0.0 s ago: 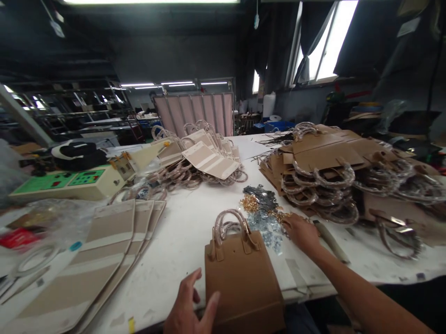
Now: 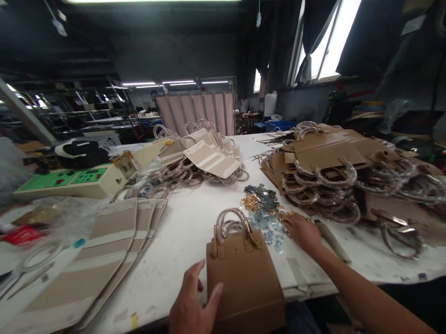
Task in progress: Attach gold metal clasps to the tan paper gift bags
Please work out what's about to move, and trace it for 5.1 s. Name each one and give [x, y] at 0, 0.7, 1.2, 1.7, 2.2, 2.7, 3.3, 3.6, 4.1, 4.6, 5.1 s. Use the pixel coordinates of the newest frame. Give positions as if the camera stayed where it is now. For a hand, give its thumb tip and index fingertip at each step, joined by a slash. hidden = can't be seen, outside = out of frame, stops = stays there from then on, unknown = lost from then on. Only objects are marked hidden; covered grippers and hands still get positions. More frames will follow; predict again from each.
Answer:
tan bag panel with handles and cream lining: [244, 281] [246, 291] [246, 292] [246, 292] [246, 293] [246, 295] [248, 294] [246, 293] [246, 296] [238, 321] [233, 329]
small gold strap clasp: hidden hidden hidden hidden hidden hidden [302, 233] [300, 233] [309, 233] [225, 268] [223, 271]
left hand: [214, 284]/[204, 264] [221, 261]/[214, 262] [219, 251]/[214, 262] [219, 258]/[214, 263] [220, 260]/[218, 260] [224, 261]/[211, 272] [223, 264]/[220, 267] [222, 264]/[219, 265] [216, 266]/[215, 268] [210, 266]/[202, 251] [208, 274]/[204, 258]
right hand: [287, 222]/[285, 222] [297, 227]/[295, 219] [299, 224]/[299, 225] [303, 228]/[301, 223] [305, 230]/[303, 226] [308, 239]/[303, 236] [303, 232]/[298, 231] [308, 236]/[301, 235] [311, 236]/[315, 238] [225, 273]/[229, 278] [224, 276]/[228, 271]

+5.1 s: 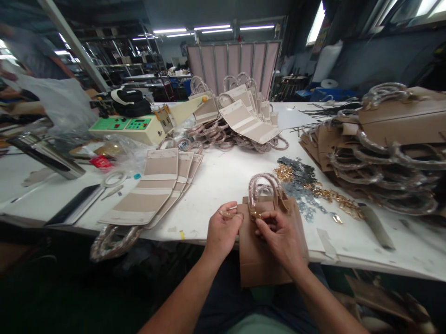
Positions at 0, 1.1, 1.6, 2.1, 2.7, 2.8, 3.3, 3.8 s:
tan bag panel with handles and cream lining: [262, 255] [260, 254] [261, 256] [260, 253] [270, 236] [271, 237] [281, 240] [281, 240]
small gold strap clasp: [255, 216] [251, 215] [250, 215] [250, 213] [246, 211] [247, 211] hidden hidden
left hand: [243, 214]/[237, 203] [244, 218]/[241, 205] [246, 215]/[241, 202] [246, 211]/[243, 199] [246, 205]/[239, 198] [248, 210]/[237, 192] [285, 206]/[291, 197] [294, 208]/[288, 206]
right hand: [257, 219]/[259, 218] [253, 221]/[252, 216] [252, 220]/[250, 219] [252, 218]/[251, 214] [308, 212]/[307, 216] [330, 214]/[334, 211] [341, 215]/[338, 216] [337, 219]/[330, 212]

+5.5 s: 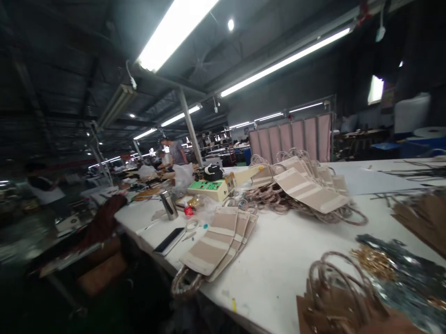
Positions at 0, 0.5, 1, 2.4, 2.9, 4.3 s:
tan bag panel with handles and cream lining: hidden outside outside outside outside [350, 323]
small gold strap clasp: hidden [403, 323] outside outside outside hidden

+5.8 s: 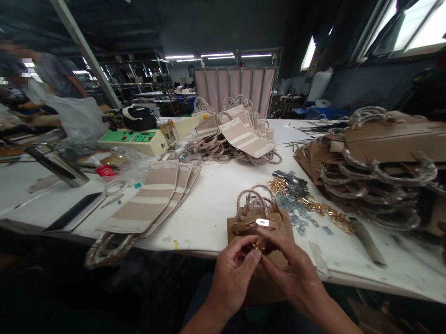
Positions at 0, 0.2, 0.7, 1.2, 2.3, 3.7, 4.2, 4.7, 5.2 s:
gold turn-lock clasp: [256, 247] [254, 252] [258, 257] [256, 256] [259, 266] [261, 270] [257, 265] [253, 268] [255, 270]
left hand: [258, 250]/[258, 238] [255, 255]/[256, 246] [260, 261]/[260, 248] [255, 260]/[258, 248] [264, 276]/[264, 262] [261, 275]/[266, 264] [256, 271]/[259, 260] [250, 275]/[254, 262] [253, 277]/[258, 267]
right hand: [263, 253]/[257, 231] [261, 261]/[258, 238] [264, 264]/[259, 242] [268, 264]/[263, 248] [262, 271]/[268, 277] [269, 265]/[266, 274] [259, 269]/[257, 264] [257, 272]/[256, 268] [259, 273]/[260, 273]

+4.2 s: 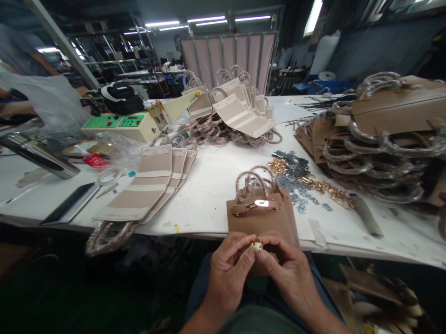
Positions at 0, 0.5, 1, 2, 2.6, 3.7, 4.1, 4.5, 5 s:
tan bag panel with handles and cream lining: [261, 225] [261, 225] [261, 225] [253, 251] [258, 233] [249, 231] stops
gold turn-lock clasp: [257, 246] [253, 249] [255, 251] [243, 230] [266, 204] [255, 203] [255, 205] [254, 206] [251, 207]
left hand: [256, 251]/[259, 240] [250, 255]/[254, 243] [253, 257]/[258, 248] [242, 214]/[220, 196] [234, 201]/[248, 201] stops
right hand: [259, 249]/[257, 245] [257, 253]/[256, 248] [259, 253]/[260, 253] [244, 232]/[242, 226] [269, 209]/[262, 203] [260, 206]/[253, 204] [259, 207]/[253, 205] [256, 207]/[253, 208] [254, 209]/[252, 210]

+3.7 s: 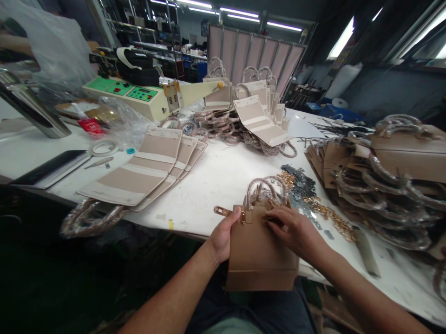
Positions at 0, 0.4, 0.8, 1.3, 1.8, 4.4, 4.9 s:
tan bag panel with handles and cream lining: [261, 249] [260, 249] [259, 249] [259, 250] [259, 252] [110, 208] [136, 174]
right hand: [271, 222]/[264, 218] [269, 221]/[262, 217] [266, 221]/[261, 221] [263, 222]/[260, 223] [264, 224]/[260, 222] [160, 166]/[162, 131] [163, 172]/[166, 163]

